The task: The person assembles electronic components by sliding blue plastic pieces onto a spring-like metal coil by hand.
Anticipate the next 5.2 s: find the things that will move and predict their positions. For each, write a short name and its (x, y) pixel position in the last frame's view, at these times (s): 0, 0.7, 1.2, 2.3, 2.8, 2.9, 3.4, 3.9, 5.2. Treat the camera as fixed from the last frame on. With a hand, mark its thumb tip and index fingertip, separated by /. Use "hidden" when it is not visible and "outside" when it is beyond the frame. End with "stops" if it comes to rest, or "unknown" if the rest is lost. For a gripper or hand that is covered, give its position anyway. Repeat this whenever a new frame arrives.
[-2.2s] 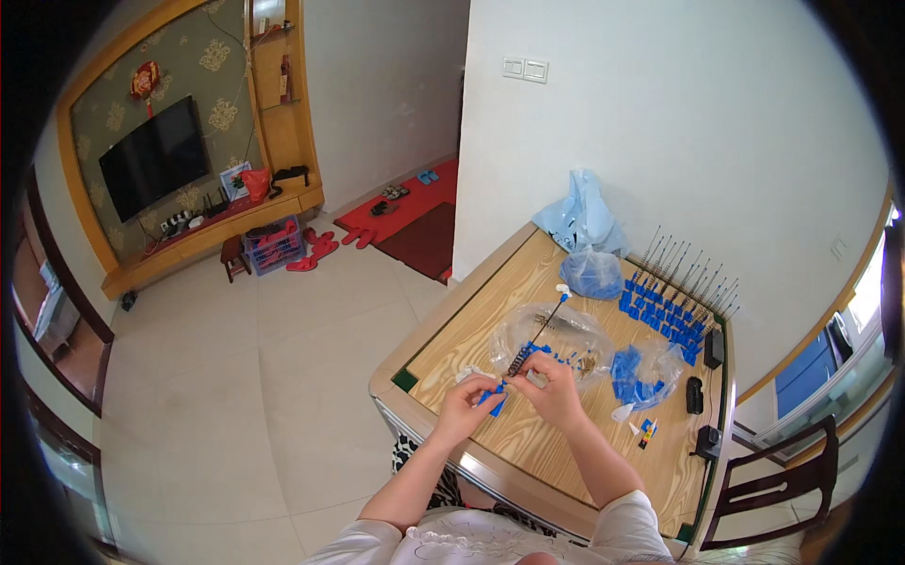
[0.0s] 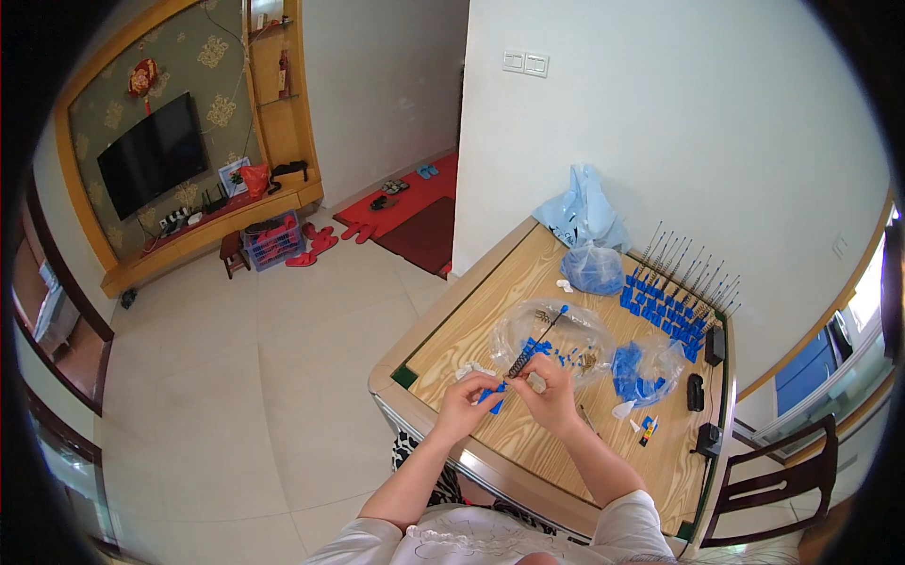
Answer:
metal spring coil rod with blue tip: (522, 360) (520, 359) (531, 351) (522, 354) (520, 355) (519, 355) (524, 353) (522, 353) (522, 333)
right hand: (513, 380)/(523, 376) (512, 380)/(522, 376) (517, 372)/(527, 368) (514, 376)/(521, 372) (512, 378)/(520, 374) (512, 377)/(520, 373) (513, 377)/(522, 372) (512, 376)/(521, 370) (511, 360)/(517, 356)

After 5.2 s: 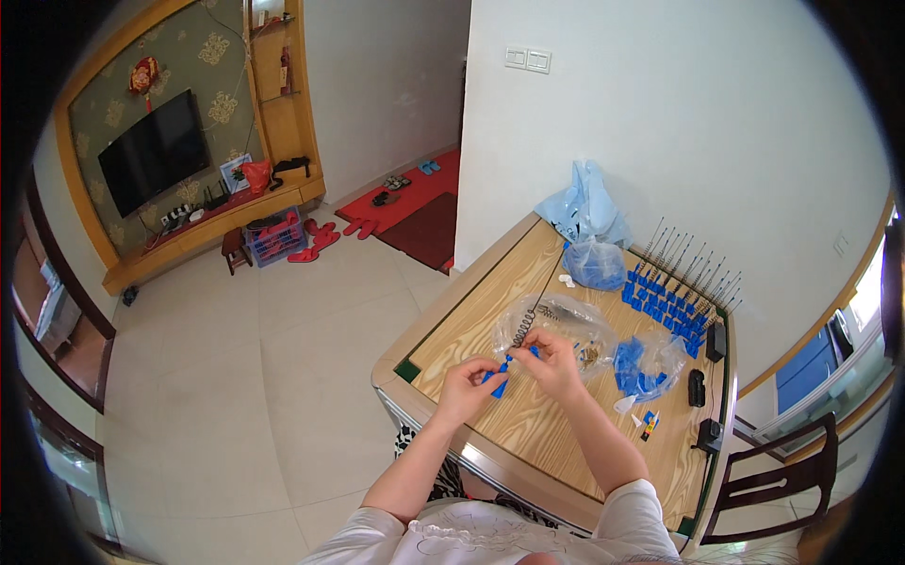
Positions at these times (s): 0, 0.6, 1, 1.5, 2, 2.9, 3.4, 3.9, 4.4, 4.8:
metal spring coil rod with blue tip: (525, 326) (528, 305) (527, 301) (524, 300) (525, 300) (527, 295) stops
blue plastic clip: (498, 380) (499, 364) stops
left hand: (506, 377)/(502, 372) (506, 360)/(503, 354) unknown
right hand: (514, 353)/(520, 350) (516, 333)/(522, 332) (517, 331)/(520, 329) (516, 331)/(515, 328) (515, 334)/(516, 330) (516, 332)/(516, 327) stops

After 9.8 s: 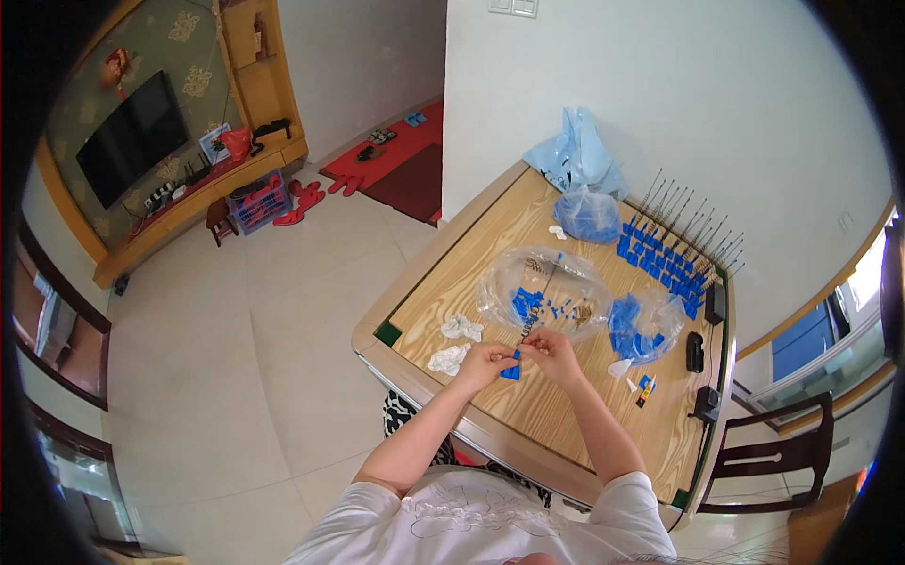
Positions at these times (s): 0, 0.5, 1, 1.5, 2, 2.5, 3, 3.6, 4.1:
metal spring coil rod with blue tip: (530, 322) (528, 341) (518, 349) (527, 340) (510, 340) stops
left hand: (515, 360)/(516, 357) (513, 369)/(511, 362) (511, 365)/(511, 341) (538, 332)/(537, 343) (523, 329)/(518, 352) stops
right hand: (522, 348)/(525, 345) (522, 361)/(527, 356) (518, 364)/(524, 360) (519, 366)/(521, 357) stops

